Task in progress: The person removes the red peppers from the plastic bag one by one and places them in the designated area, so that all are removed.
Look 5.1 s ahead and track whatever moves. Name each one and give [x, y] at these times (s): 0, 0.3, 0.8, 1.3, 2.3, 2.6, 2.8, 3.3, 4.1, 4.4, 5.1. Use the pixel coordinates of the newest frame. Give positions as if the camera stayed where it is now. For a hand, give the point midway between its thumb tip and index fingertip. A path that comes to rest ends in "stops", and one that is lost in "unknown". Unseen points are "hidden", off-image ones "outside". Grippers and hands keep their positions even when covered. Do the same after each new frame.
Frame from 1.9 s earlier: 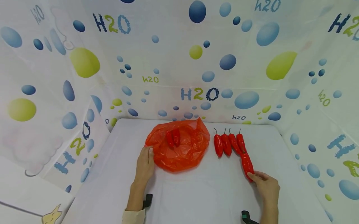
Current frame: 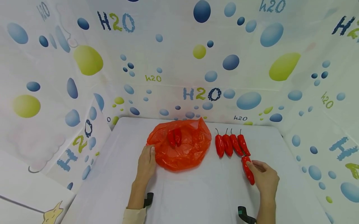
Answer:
right hand: [247, 161] [237, 154] [219, 145] [202, 145] [187, 143] [183, 142] [181, 143] [178, 143] [175, 140] stops

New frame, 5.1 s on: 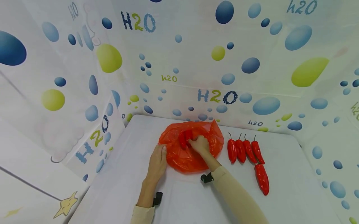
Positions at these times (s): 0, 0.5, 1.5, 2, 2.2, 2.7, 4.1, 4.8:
red chili pepper: [189, 136] [188, 137] [190, 139] [191, 139] [191, 139] [192, 139] [197, 143] [204, 146]
right hand: [186, 142] [186, 143] [188, 143] [189, 141] [189, 141] [189, 143] [196, 148] [201, 150]

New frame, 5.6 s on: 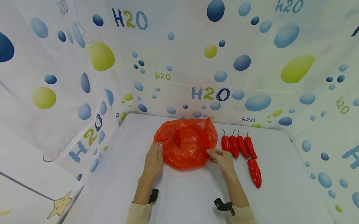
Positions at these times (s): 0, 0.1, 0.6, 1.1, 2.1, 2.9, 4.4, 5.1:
red chili pepper: [206, 144] [207, 145] [210, 147] [214, 150] [227, 154] [239, 160] [244, 166] [244, 167]
right hand: [204, 149] [205, 150] [208, 152] [212, 155] [225, 159] [236, 165] [244, 172] [245, 172]

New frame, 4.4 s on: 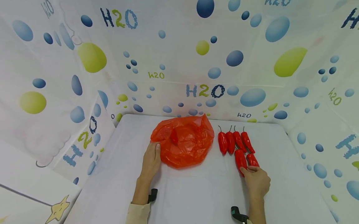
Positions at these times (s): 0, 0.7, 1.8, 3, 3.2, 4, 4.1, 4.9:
right hand: [241, 168] [242, 168] [238, 162] [209, 148] [204, 145] [187, 141] [184, 142] [173, 141]

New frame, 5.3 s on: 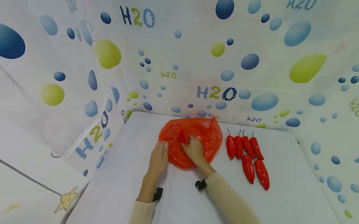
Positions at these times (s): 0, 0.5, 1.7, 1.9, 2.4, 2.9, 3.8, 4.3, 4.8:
red chili pepper: [182, 136] [183, 137] [185, 137] [185, 137] [186, 137] [186, 137] [190, 139] [193, 141] [196, 142]
right hand: [180, 141] [181, 140] [183, 142] [184, 142] [186, 144] [187, 145] [191, 148] [193, 150] [196, 151]

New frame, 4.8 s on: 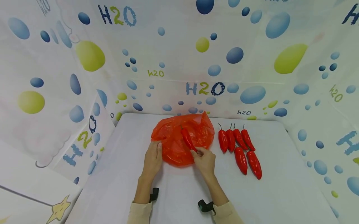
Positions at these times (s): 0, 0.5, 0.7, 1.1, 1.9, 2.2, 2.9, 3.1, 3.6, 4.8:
red chili pepper: [188, 139] [191, 141] [193, 142] [198, 143] [210, 147] [214, 148] [225, 150] [227, 151] [232, 154] [237, 159]
right hand: [189, 148] [193, 151] [194, 152] [198, 153] [210, 158] [214, 159] [224, 162] [227, 163] [230, 165] [235, 168]

